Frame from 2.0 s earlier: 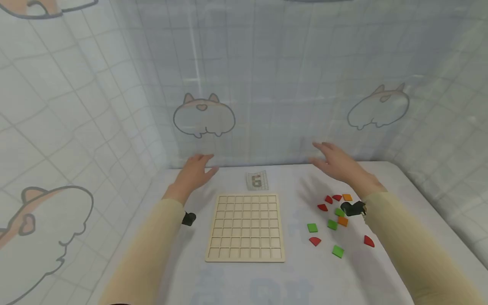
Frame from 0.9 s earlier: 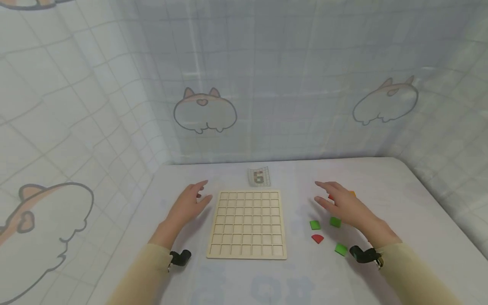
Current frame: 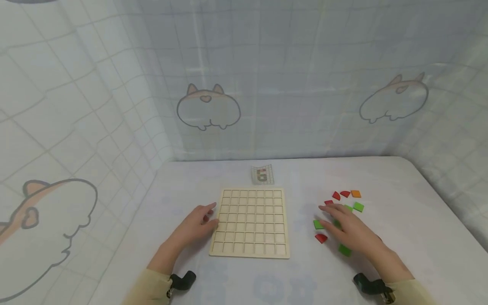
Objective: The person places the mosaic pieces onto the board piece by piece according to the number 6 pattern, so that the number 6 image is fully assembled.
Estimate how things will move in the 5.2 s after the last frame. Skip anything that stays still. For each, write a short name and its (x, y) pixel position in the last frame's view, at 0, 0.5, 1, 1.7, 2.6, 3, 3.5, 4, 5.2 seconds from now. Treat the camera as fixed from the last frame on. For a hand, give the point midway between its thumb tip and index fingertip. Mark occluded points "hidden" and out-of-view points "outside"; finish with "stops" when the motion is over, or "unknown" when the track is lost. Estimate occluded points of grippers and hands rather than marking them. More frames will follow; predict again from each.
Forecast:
red quarter-circle mosaic piece: (321, 238) (321, 238) (321, 238) (320, 237) (320, 237) (315, 229) (301, 213) (285, 202) (262, 197)
left hand: (209, 214) (210, 222) stops
right hand: (314, 218) (315, 226) (315, 238) (312, 243) (311, 243) (307, 235) (292, 218) (276, 207) (251, 203)

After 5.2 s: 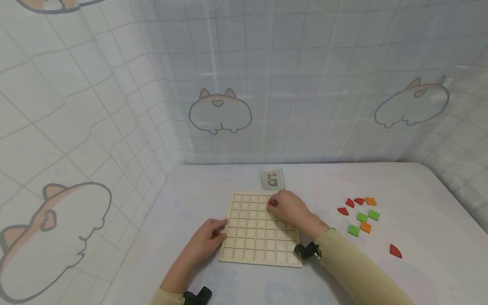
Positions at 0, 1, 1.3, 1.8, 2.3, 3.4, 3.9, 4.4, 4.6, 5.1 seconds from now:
right hand: (261, 208) (260, 209) (261, 211) (276, 213) (301, 218) (351, 227) (361, 232) (361, 234) (362, 234) (355, 228)

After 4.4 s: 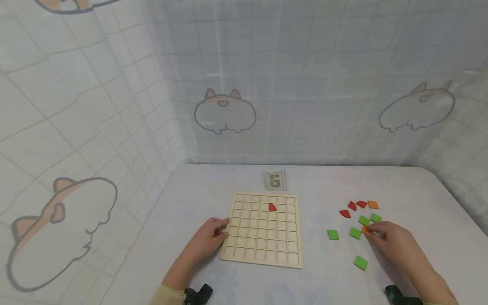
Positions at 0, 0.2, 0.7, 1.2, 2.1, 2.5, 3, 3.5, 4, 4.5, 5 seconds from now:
orange square mosaic piece: (366, 230) (367, 230) (361, 223) (334, 210) (288, 204) (276, 203) (266, 204) (264, 206) stops
right hand: (363, 237) (364, 238) (357, 230) (329, 216) (281, 210) (268, 209) (258, 208) stops

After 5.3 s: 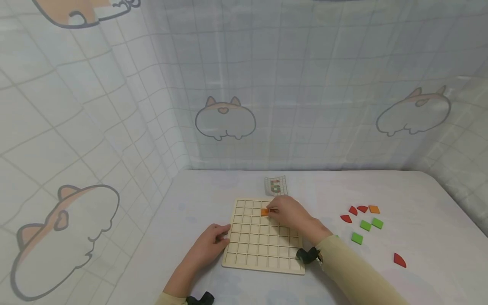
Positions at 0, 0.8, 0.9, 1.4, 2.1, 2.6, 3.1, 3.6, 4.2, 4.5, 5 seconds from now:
red quarter-circle mosaic piece: (346, 219) hidden hidden hidden (345, 218) (345, 218) (343, 220) (341, 222) (339, 222) stops
right hand: (261, 214) (299, 213) (305, 213) (329, 216) (339, 223) (336, 223) (335, 226) stops

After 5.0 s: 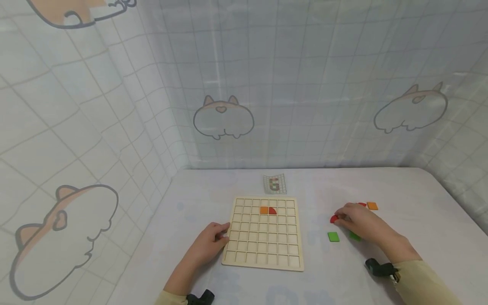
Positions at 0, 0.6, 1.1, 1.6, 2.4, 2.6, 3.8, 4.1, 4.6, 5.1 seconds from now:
red quarter-circle mosaic piece: (334, 219) (318, 212) (295, 208) (274, 205) (255, 209) stops
right hand: (331, 224) (315, 216) (291, 212) (269, 211) (249, 213) (249, 213) (251, 214) (254, 211) (269, 212) (296, 215)

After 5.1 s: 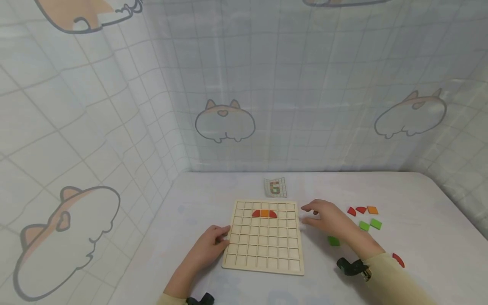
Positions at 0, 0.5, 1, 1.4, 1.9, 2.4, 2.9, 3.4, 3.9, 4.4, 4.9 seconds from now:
green square mosaic piece: (334, 241) (334, 241) (334, 241) (334, 240) (334, 240) (331, 238) (320, 229) (307, 226) (292, 222) (278, 221) (267, 220)
right hand: (297, 218) (315, 226) (324, 239) (327, 243) (328, 246) (326, 243) (315, 235) (301, 231) (286, 228) (271, 226) (261, 224)

